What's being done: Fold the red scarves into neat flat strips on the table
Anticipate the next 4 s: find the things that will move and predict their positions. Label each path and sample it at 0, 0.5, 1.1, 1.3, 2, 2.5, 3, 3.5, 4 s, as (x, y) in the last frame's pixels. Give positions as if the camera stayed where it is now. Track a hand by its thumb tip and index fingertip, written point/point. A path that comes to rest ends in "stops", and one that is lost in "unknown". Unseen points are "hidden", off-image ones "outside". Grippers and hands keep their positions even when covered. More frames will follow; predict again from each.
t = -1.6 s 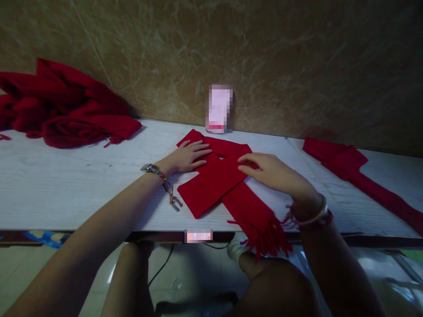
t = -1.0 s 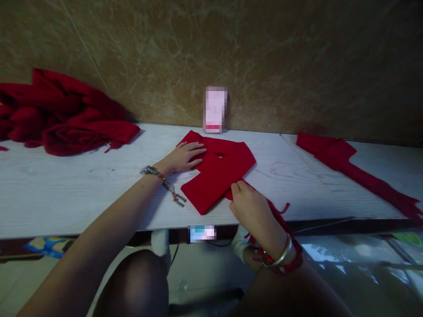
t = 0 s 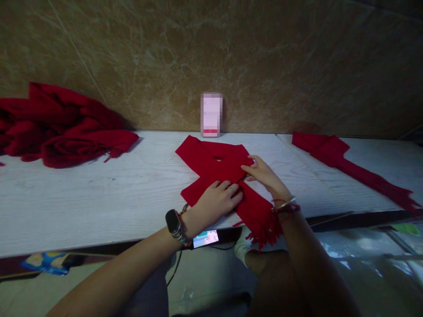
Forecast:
left hand: (232, 199)/(238, 195) (225, 198)/(229, 192) (203, 187)/(213, 172) (198, 181)/(198, 182) (202, 180)/(206, 172) (206, 181)/(209, 164) (205, 179)/(209, 170) (210, 201)/(217, 176) (202, 183)/(209, 164)
right hand: (242, 167)/(243, 157) (242, 168)/(240, 157) (235, 176)/(234, 168) (218, 209)/(216, 202) (229, 215)/(221, 215) (231, 201)/(221, 206) (239, 190)/(232, 196) (236, 195)/(232, 184) (236, 200)/(234, 187)

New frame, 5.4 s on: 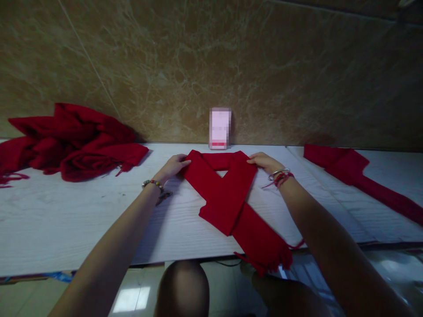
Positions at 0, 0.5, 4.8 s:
folded red fringed scarf: (228, 198) (228, 196) (362, 167)
left hand: (193, 162)/(193, 161) (187, 163)/(187, 165) (350, 177)/(349, 174)

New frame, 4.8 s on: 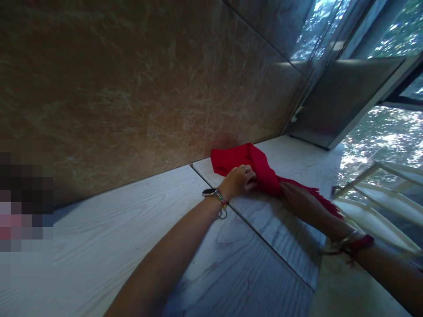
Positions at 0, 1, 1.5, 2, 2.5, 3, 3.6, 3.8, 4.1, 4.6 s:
folded red fringed scarf: (259, 169) (258, 171) (258, 171) (261, 173) (261, 173) (256, 169) (255, 165) (256, 167) (252, 169) (251, 167)
left hand: (255, 185)/(254, 182) (246, 177)/(248, 176) (240, 179)/(241, 179) (243, 179)/(254, 174) (247, 187)/(255, 174) (246, 176)/(248, 169) (244, 183)/(244, 174) (245, 184)/(244, 181) (241, 181)/(235, 185) (236, 180)/(235, 182)
right hand: (282, 195)/(272, 185) (292, 189)/(278, 182) (299, 193)/(281, 186) (308, 186)/(293, 179) (354, 191)/(326, 185) (255, 178)/(253, 167) (254, 186)/(252, 170) (257, 164)/(254, 158) (250, 169)/(245, 162) (243, 190)/(242, 170)

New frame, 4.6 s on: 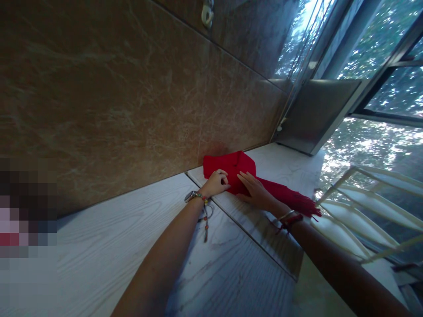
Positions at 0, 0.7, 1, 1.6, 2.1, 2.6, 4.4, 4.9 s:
left hand: (228, 186)/(227, 187) (232, 191)/(234, 176) (232, 189)/(238, 180) (227, 177)/(228, 178) (225, 182)/(231, 176) (240, 198)/(248, 178) (220, 182)/(213, 169) (217, 181)/(213, 169)
right hand: (235, 195)/(233, 176) (251, 189)/(239, 180) (255, 188)/(241, 180) (263, 191)/(254, 189) (259, 195)/(252, 195) (258, 199)/(251, 200) (266, 185)/(265, 177) (238, 189)/(238, 176)

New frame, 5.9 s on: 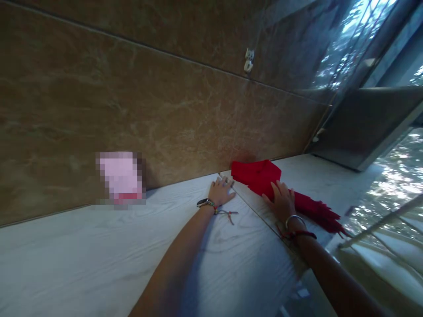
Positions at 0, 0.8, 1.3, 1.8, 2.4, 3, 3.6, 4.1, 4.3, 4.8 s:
red fringed scarf: hidden hidden hidden hidden outside outside outside outside outside (8, 271)
left hand: (234, 195)/(231, 182) outside/(18, 266) outside outside unknown
right hand: (265, 193)/(269, 184) (63, 279)/(60, 262) (18, 291)/(26, 272) outside outside (53, 276)/(39, 274) (106, 222)/(96, 224) (95, 239)/(81, 228) (74, 265)/(65, 249) (115, 230)/(111, 224)

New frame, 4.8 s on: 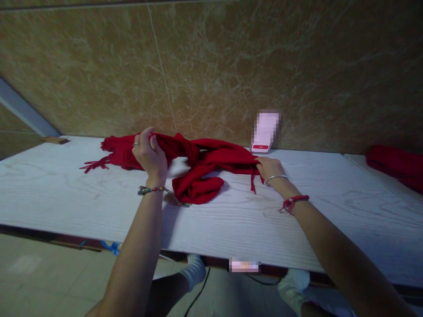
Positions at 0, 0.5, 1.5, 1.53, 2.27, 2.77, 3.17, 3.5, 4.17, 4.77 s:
red fringed scarf: (217, 162) (255, 170) (283, 165) (283, 165) (271, 160) (316, 166) (293, 170) stops
red fringed scarf: (135, 151) (138, 153) (153, 154) (152, 153) (153, 152) (153, 152) (154, 152) (146, 149) (144, 149) (147, 155)
left hand: (152, 136)/(153, 130) (168, 144)/(166, 137) (197, 172)/(200, 146) (197, 172)/(200, 146) (213, 179)/(213, 148) (203, 168)/(212, 160) (204, 166)/(211, 152) (170, 160)/(144, 142) (177, 159)/(161, 139) (201, 174)/(202, 165)
right hand: (256, 163)/(250, 160) (297, 149)/(296, 138) (329, 150)/(314, 144) (320, 149)/(312, 141) (282, 150)/(272, 149) (326, 140)/(318, 146) (290, 148)/(284, 149) (201, 164)/(201, 146) (212, 165)/(206, 151) (290, 192)/(281, 193)

